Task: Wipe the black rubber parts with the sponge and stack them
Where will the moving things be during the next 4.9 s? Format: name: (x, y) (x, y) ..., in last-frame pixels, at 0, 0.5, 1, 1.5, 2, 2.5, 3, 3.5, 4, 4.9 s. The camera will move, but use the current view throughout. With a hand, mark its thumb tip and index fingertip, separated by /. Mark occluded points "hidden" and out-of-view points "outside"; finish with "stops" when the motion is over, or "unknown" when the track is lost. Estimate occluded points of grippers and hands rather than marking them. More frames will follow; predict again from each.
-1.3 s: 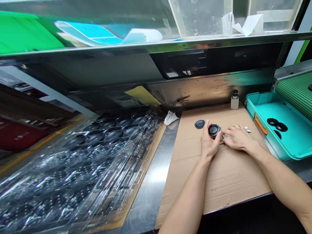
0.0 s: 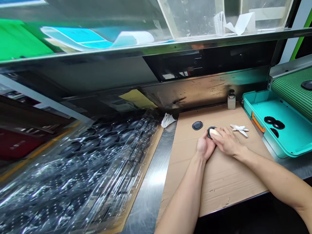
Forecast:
black round rubber part: (211, 132) (210, 133) (215, 132) (214, 133) (211, 135) (212, 135) (204, 140) (207, 136) (209, 133) (197, 124)
cream round sponge: (214, 133) (226, 127) (225, 132) stops
left hand: (208, 129)/(215, 128) (205, 128)/(213, 128) (222, 136)/(209, 121) (219, 137)/(209, 121) (207, 127)/(216, 130) (209, 129)/(215, 131) (211, 142)/(202, 135) (199, 130)/(211, 126) (203, 130)/(211, 126) (202, 130)/(200, 121)
right hand: (216, 140)/(211, 135) (224, 131)/(223, 126) (224, 135)/(225, 130) (219, 136)/(219, 125) (222, 135)/(222, 127) stops

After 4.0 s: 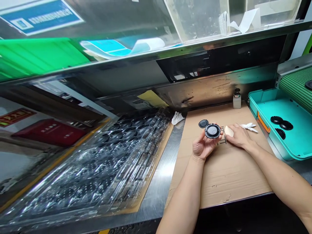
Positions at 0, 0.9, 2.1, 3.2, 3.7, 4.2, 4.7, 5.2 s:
black round rubber part: (213, 131) (203, 121) (210, 121) hidden hidden hidden hidden hidden
black round rubber part: hidden hidden hidden hidden outside outside (217, 133) (218, 132)
cream round sponge: (229, 131) (228, 130) (228, 131) (233, 130) (226, 133) (229, 133) (231, 132) (224, 126)
left hand: (206, 127)/(215, 123) (207, 127)/(205, 119) (213, 124)/(213, 117) (219, 140)/(214, 132) (263, 115)/(258, 104) (311, 94)/outside (216, 125)/(214, 121) (218, 129)/(220, 126)
right hand: (226, 134)/(227, 127) (226, 134)/(227, 127) (227, 134)/(227, 127) (227, 133)/(229, 126) (224, 136)/(226, 130) (225, 135)/(226, 129) (227, 135)/(227, 130) (222, 130)/(222, 123)

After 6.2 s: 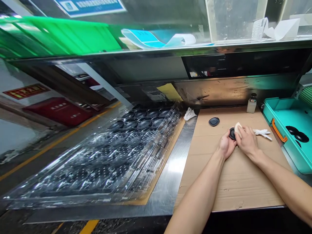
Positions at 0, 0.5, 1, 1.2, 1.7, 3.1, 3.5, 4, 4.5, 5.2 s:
black round rubber part: (233, 134) (233, 133) (232, 133) (232, 133) (233, 136) (225, 133) (231, 133) (234, 132) (225, 132) (230, 134)
cream round sponge: (238, 129) (241, 128) (238, 135) (237, 141) (235, 133) (238, 138) (243, 140) (243, 140) (240, 135) (233, 135)
small white cloth: (263, 133) (263, 133) (263, 133) (263, 133) (263, 133) (263, 133) (253, 126) (249, 130) (258, 135) (258, 135)
left hand: (229, 130)/(235, 127) (230, 129)/(235, 127) (228, 129)/(234, 126) (229, 129)/(235, 127) (230, 130)/(235, 130) (218, 129)/(227, 127) (236, 134)/(226, 124) (238, 132)/(231, 123) (220, 127)/(228, 123) (224, 128)/(234, 128)
right hand: (234, 136)/(234, 129) (238, 134)/(238, 126) (235, 137)/(234, 131) (235, 138)/(232, 135) (237, 133)/(236, 127) (243, 133)/(241, 133) (254, 128)/(253, 126) (246, 132)/(246, 129) (238, 142)/(238, 137) (234, 140)/(231, 134)

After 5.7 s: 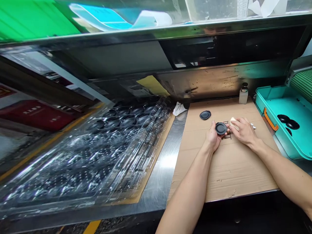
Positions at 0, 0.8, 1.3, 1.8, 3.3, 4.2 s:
black round rubber part: (221, 128) (217, 125) (217, 125) (220, 126) (206, 113) (215, 125)
cream round sponge: (234, 122) (229, 129) (231, 126) (233, 123) (230, 131) (230, 130)
left hand: (214, 121)/(223, 122) (210, 121)/(224, 119) (211, 121)/(225, 120) (215, 118)/(224, 122) (210, 117)/(204, 105) (209, 118)/(218, 116)
right hand: (230, 127)/(228, 124) (227, 135)/(227, 131) (229, 130)/(228, 127) (231, 127)/(230, 124) (226, 132)/(227, 131) (227, 131)/(227, 129)

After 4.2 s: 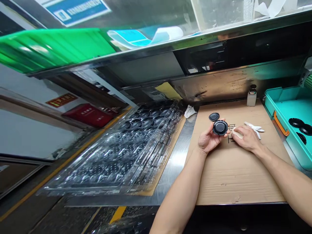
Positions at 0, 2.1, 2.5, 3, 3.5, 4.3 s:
black round rubber part: (220, 127) (200, 159) stops
black round rubber part: hidden (236, 123) (225, 136) (224, 132) (225, 132) (228, 131)
cream round sponge: (236, 133) hidden (232, 132) (228, 131) (229, 129) (231, 141)
left hand: (214, 121)/(224, 119) (243, 120)/(236, 115) (224, 124)/(229, 126) (223, 125)/(229, 124) (226, 125)/(230, 125) (225, 124)/(231, 126)
right hand: (233, 134)/(233, 132) (234, 137)/(232, 133) (229, 137)/(227, 129) (227, 136)/(224, 131) (229, 135)/(226, 129) (229, 135)/(229, 136)

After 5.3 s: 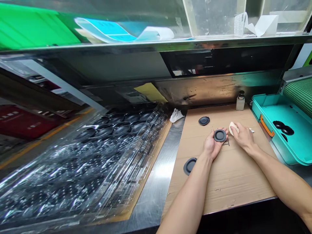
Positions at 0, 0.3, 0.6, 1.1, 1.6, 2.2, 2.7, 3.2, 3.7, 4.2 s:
black round rubber part: (220, 135) (220, 134) (222, 136) (224, 136) (221, 133) (228, 136) (220, 133) (219, 134) (218, 132) (220, 134)
cream round sponge: (233, 128) (228, 132) (229, 135) (231, 140) (232, 133) (236, 134) (232, 128) (233, 129) (233, 137) hidden
small white cloth: (252, 131) (252, 131) (252, 131) (252, 131) (252, 131) (252, 131) (252, 131) (252, 131) (242, 127) (229, 134)
left hand: (213, 128)/(221, 128) (214, 129)/(221, 127) (218, 128)/(224, 128) (218, 129)/(225, 129) (225, 130)/(219, 124) (235, 140)/(223, 123) (217, 126)/(224, 128) (213, 129)/(222, 128) (213, 128)/(219, 124) (212, 127)/(227, 132)
right hand: (232, 127)/(233, 124) (228, 131)/(228, 127) (227, 134)/(226, 133) (229, 136)/(229, 136) (231, 131)/(232, 130) (232, 131)/(232, 130) (233, 127)/(234, 122) (233, 127)/(233, 124) (239, 127)/(239, 125) (230, 131)/(226, 131)

